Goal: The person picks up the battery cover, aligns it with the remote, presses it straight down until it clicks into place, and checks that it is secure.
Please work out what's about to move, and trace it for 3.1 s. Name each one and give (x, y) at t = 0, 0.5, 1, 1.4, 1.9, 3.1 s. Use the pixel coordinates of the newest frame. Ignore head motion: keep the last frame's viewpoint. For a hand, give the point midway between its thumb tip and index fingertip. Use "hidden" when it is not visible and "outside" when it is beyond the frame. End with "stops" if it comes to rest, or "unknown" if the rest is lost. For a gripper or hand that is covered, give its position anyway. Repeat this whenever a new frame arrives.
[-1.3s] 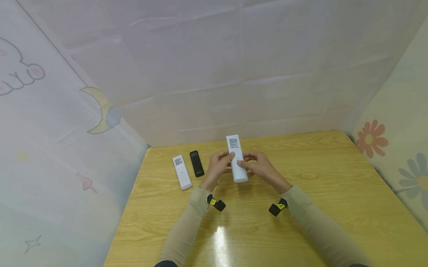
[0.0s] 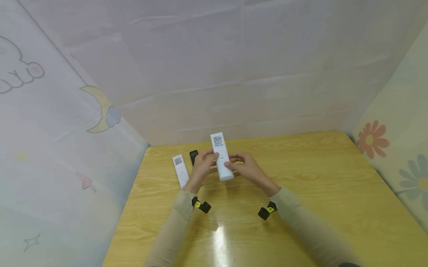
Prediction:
white remote control: (221, 156) (213, 156) (203, 157) (195, 159) (187, 160) (167, 165)
left hand: (221, 152) (214, 151) (203, 153) (194, 156) (186, 157) (165, 163)
right hand: (231, 161) (223, 161) (213, 162) (204, 165) (197, 166) (177, 173)

